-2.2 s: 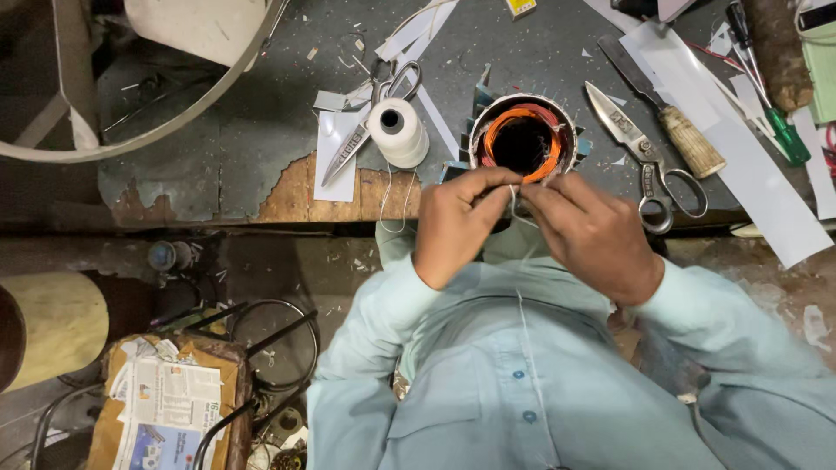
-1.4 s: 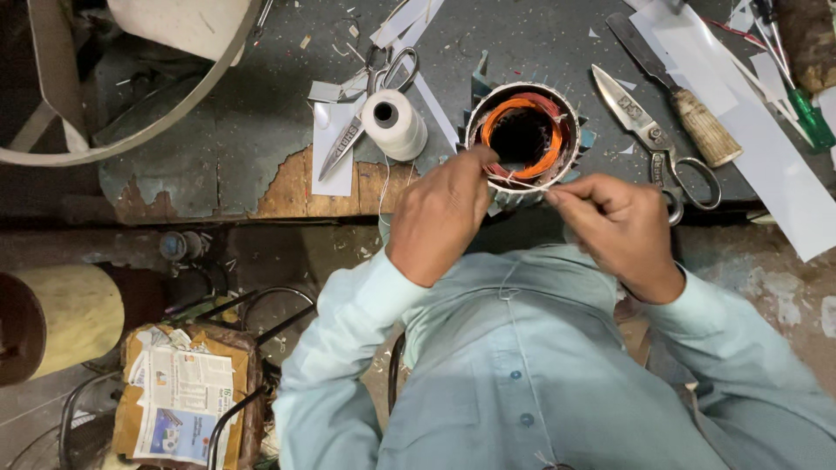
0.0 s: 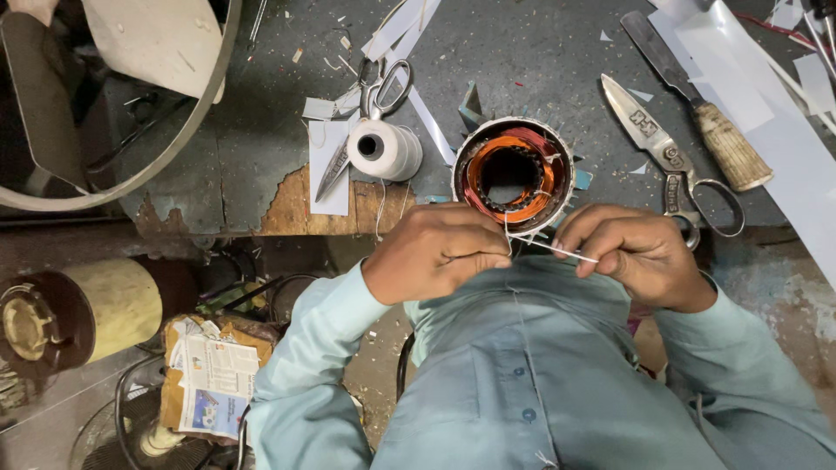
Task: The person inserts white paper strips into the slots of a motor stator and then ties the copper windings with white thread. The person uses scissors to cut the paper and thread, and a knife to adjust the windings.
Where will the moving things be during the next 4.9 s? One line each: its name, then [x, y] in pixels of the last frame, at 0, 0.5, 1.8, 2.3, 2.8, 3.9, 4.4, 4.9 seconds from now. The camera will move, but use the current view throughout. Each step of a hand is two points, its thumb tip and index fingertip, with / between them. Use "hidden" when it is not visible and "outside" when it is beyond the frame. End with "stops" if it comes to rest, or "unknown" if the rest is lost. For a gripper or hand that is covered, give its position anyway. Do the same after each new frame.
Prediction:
length of white tying thread: [542, 244] [540, 243] [536, 260] [526, 266] [526, 263] [532, 277] [555, 264] [468, 256]
left hand: [506, 265]/[504, 253] [500, 269]/[497, 257] [514, 223]/[510, 207] [519, 236]/[511, 221] [515, 227]/[506, 216] [539, 217]/[514, 221] [497, 223]/[485, 233] [442, 245]/[410, 213]
right hand: [603, 268]/[585, 273] [603, 273]/[586, 278] [549, 230]/[534, 199] [534, 232]/[534, 208] [543, 220]/[540, 199] [640, 358]/[621, 367] [599, 196]/[586, 190] [602, 172]/[556, 159]

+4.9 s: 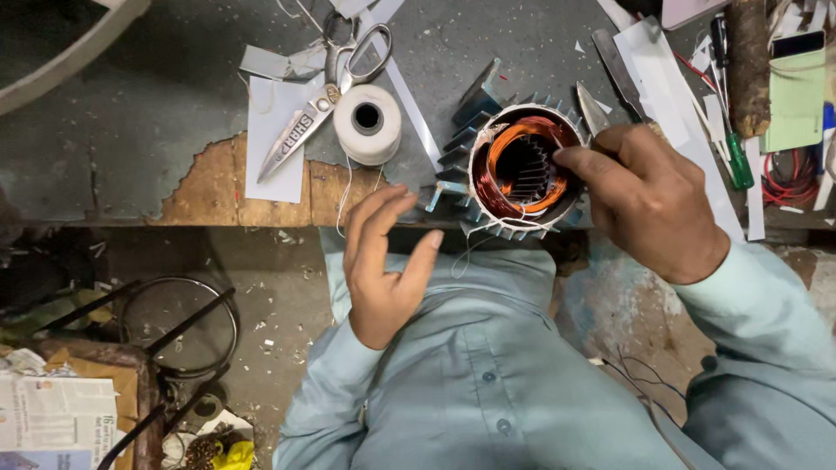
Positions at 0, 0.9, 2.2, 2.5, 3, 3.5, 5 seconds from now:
length of white tying thread: [470, 248] [552, 269] [573, 255] [539, 278] [559, 266] [542, 251] [555, 246]
left hand: [435, 235]/[409, 197] [549, 237]/[552, 218] [554, 320]/[530, 251] [539, 190]/[528, 181] [499, 224]/[500, 195] [566, 285]/[540, 289] [530, 192]/[562, 150]
right hand: [601, 169]/[569, 152] [598, 291]/[588, 272] [623, 342]/[591, 327] [620, 341]/[601, 345] outside [589, 278]/[591, 267] [614, 295]/[600, 276]

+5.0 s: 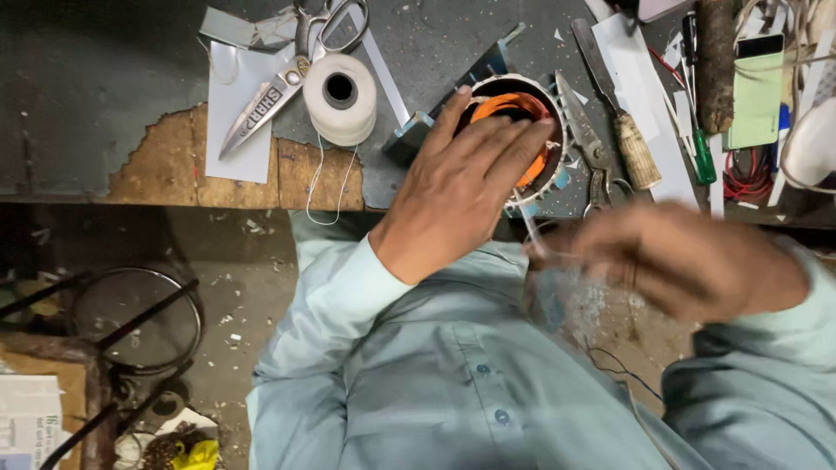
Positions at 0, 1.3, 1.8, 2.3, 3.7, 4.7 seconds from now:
motor stator with copper windings: [503, 134] [499, 137] [501, 146] [509, 144] [495, 146] [504, 155]
length of white tying thread: [529, 226] [608, 300] [538, 277] [520, 273] [567, 230] [490, 266]
left hand: [505, 173]/[538, 130] [503, 198]/[506, 169] [490, 196]/[503, 175] [476, 193]/[543, 182] [473, 188]/[499, 188] [500, 262]/[500, 255]
right hand: [585, 277]/[572, 258] outside [614, 394]/[605, 414] [575, 337]/[575, 339] [608, 259]/[577, 258] [569, 317]/[555, 293]

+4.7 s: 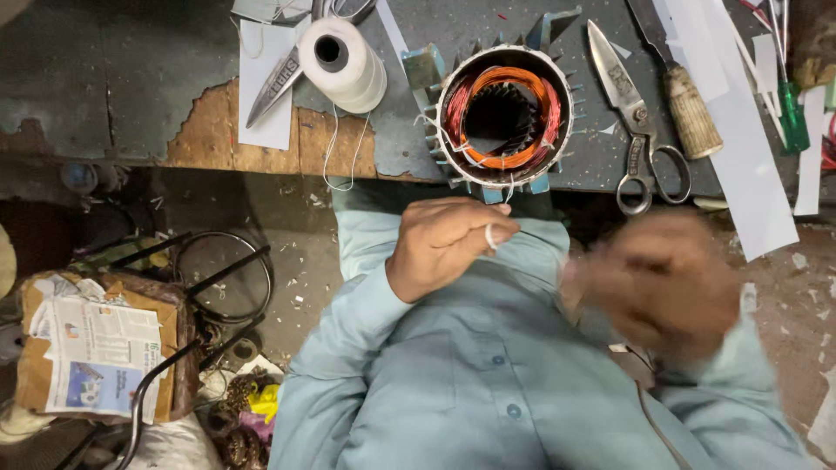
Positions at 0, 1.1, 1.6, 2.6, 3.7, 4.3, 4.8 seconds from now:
length of white tying thread: [494, 232] [548, 224] [545, 227] [539, 213] [551, 228] [546, 235] [509, 232]
left hand: [504, 229]/[506, 222] [553, 271]/[551, 241] [554, 268]/[547, 235] [554, 255]/[547, 232] [549, 269]/[545, 244] [553, 269]/[548, 238] [531, 260]/[538, 234]
right hand: [579, 293]/[560, 263] [613, 166]/[574, 126] [622, 166]/[585, 131] [546, 119]/[507, 87] [602, 151]/[554, 116] [559, 163]/[514, 143] [565, 292]/[520, 248]

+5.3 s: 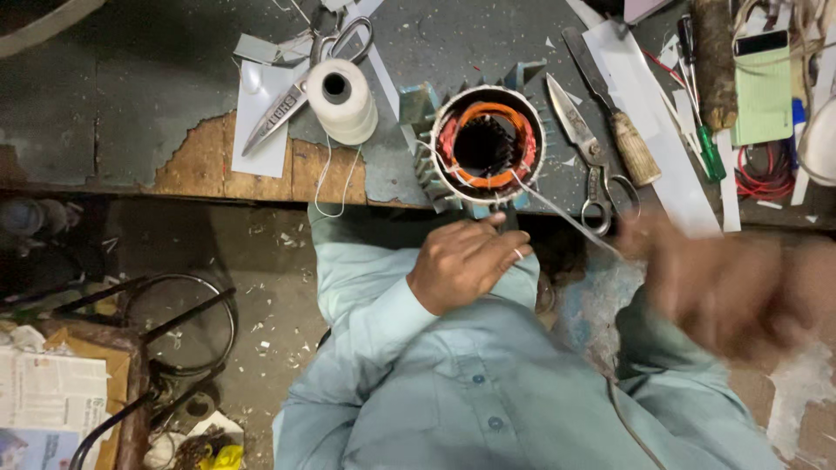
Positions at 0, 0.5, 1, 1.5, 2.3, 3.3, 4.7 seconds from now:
length of white tying thread: [564, 217] [542, 278] [543, 245] [569, 239] [510, 175] [506, 201] [520, 242]
left hand: [525, 251]/[519, 236] [519, 250]/[514, 238] [479, 228]/[493, 243] outside unknown
right hand: [742, 329]/[708, 330] [619, 445]/[617, 433] [596, 330]/[577, 340] [667, 353]/[641, 346] [499, 204]/[513, 198] [503, 202]/[517, 205] [503, 156]/[508, 155]

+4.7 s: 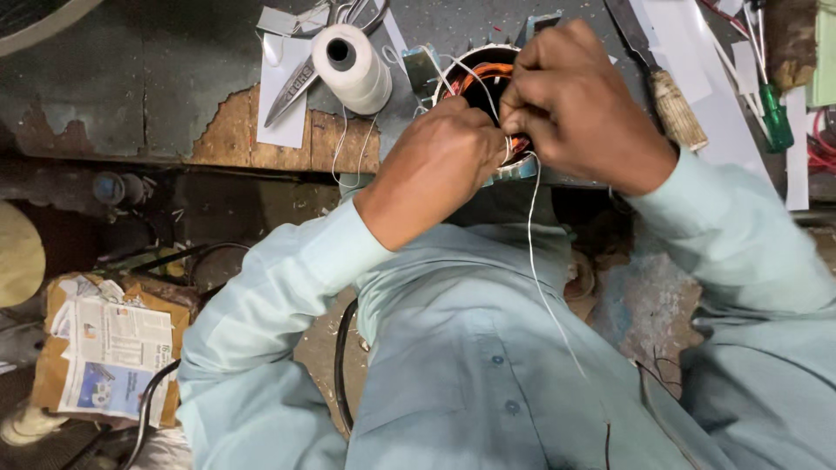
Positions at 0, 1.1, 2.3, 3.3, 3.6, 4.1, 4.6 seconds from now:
length of white tying thread: [532, 209] [556, 248] [551, 208] [512, 184] [492, 291] [537, 239] [549, 227]
thin wire lacing needle: [607, 446] [607, 446] [607, 446] [607, 446] [607, 446] [578, 200] [582, 213]
left hand: [497, 157]/[493, 154] [492, 166]/[485, 171] [521, 192]/[509, 146] [505, 201]/[521, 156] [521, 264]/[526, 245] [533, 237]/[531, 224] [554, 229]/[552, 200]
right hand: [516, 117]/[520, 115] [592, 295]/[573, 302] [553, 237]/[548, 237] [534, 215]/[531, 236] [601, 400]/[579, 388] [604, 233]/[576, 214] [600, 254]/[588, 232]

